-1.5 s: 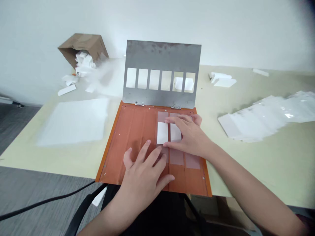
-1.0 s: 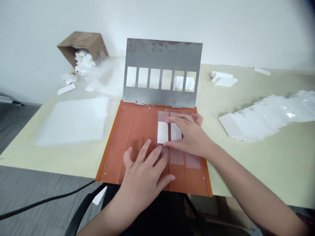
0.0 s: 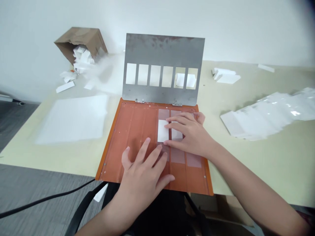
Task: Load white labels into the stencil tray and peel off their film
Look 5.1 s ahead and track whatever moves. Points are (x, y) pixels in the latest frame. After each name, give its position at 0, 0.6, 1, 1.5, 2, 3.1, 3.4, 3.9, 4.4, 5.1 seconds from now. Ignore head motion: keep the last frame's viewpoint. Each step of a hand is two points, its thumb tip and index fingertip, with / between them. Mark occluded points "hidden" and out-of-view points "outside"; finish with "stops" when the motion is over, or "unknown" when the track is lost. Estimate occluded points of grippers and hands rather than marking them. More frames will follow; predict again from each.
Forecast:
left hand: (173, 172)/(167, 156) (171, 171)/(166, 156) (170, 172)/(166, 157) (171, 172)/(166, 157) (173, 168)/(168, 148) (177, 169)/(164, 144) (176, 164)/(164, 144) (178, 162)/(166, 142) (180, 163)/(168, 142) (181, 164)/(169, 142)
right hand: (164, 140)/(166, 130) (164, 140)/(166, 129) (164, 140)/(166, 129) (164, 139)/(167, 129) (170, 132)/(165, 131) (166, 138)/(167, 130) (169, 134)/(167, 130) (169, 125)/(169, 127) (171, 122)/(169, 128) (171, 123)/(168, 129)

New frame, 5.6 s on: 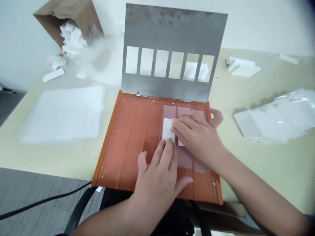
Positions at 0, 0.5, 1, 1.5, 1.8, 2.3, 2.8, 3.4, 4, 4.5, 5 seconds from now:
right hand: (178, 123)/(175, 127) (177, 123)/(175, 127) (175, 123)/(172, 110) (178, 121)/(173, 121) (177, 121)/(172, 121) (178, 121)/(171, 120) (178, 122)/(171, 120) (178, 123)/(171, 120) (185, 123)/(171, 121) (180, 120)/(170, 111) (176, 123)/(172, 126)

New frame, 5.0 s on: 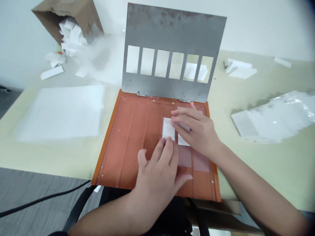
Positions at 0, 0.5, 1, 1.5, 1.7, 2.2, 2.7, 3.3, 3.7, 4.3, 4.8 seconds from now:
white label with clear film: (169, 130) (168, 130) (168, 129) (168, 129) (168, 129) (168, 129) (169, 130) (169, 130) (237, 119) hidden hidden
left hand: (190, 168)/(175, 143) (191, 168)/(175, 143) (190, 168)/(175, 144) (193, 169)/(175, 144) (192, 170)/(175, 144) (192, 171)/(174, 145) (189, 172)/(174, 143) (185, 170)/(175, 144) (200, 186)/(187, 154) (204, 191)/(189, 160) (203, 190)/(190, 168)
right hand: (176, 122)/(172, 125) (178, 129)/(169, 132) (177, 131)/(168, 131) (178, 131)/(168, 132) (179, 130)/(168, 132) (177, 133)/(167, 136) (190, 129)/(172, 134) (175, 122)/(174, 123) (240, 106)/(232, 107) (211, 117)/(203, 118) (185, 129)/(185, 124)

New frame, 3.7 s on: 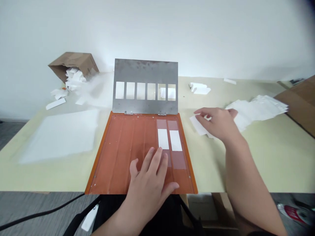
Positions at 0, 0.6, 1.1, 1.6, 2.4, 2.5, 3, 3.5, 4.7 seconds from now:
left hand: (176, 180)/(166, 156) (176, 182)/(168, 161) (178, 183)/(169, 168) (179, 184)/(170, 167) (179, 185)/(170, 168) (180, 184)/(170, 167) (180, 186)/(169, 168) (180, 185)/(170, 167) (176, 167)/(167, 147)
right hand: (197, 115)/(195, 116) (179, 125)/(176, 127) (164, 137)/(164, 133) (164, 138)/(166, 134) (164, 137)/(166, 135) (164, 139)/(166, 135) (162, 147)/(164, 131) (162, 148)/(165, 134) (164, 140)/(166, 136)

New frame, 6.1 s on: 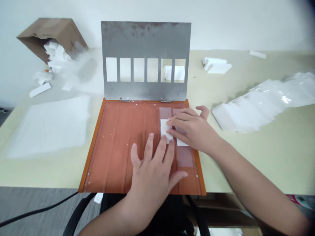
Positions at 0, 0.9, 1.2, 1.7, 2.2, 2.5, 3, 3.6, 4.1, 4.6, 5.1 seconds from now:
right hand: (169, 126)/(170, 128) (176, 116)/(167, 113) (172, 119)/(164, 113) (172, 124)/(168, 129) (173, 129)/(168, 135) (174, 130)/(167, 136) (173, 130)/(168, 134) (175, 131)/(168, 135) (174, 132)/(162, 135) (185, 124)/(169, 124) (170, 121)/(169, 121)

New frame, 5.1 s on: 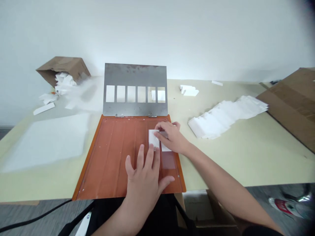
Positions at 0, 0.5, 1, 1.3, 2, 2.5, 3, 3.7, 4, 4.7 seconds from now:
white label with clear film: (154, 140) (196, 128) (198, 126) (199, 125) hidden hidden hidden hidden hidden hidden
left hand: (168, 172)/(160, 149) (172, 177)/(165, 153) (172, 176)/(166, 153) (172, 177)/(166, 154) (183, 181)/(173, 162) (182, 179)/(173, 165) (181, 180)/(174, 165) (182, 180)/(175, 166) (183, 180)/(174, 160) (182, 181)/(172, 160)
right hand: (155, 132)/(156, 132) (192, 120)/(187, 114) (192, 118)/(186, 116) (194, 117)/(188, 113) (170, 132)/(167, 131) (165, 142)/(164, 133) (165, 151)/(164, 132) (165, 150)/(165, 133) stops

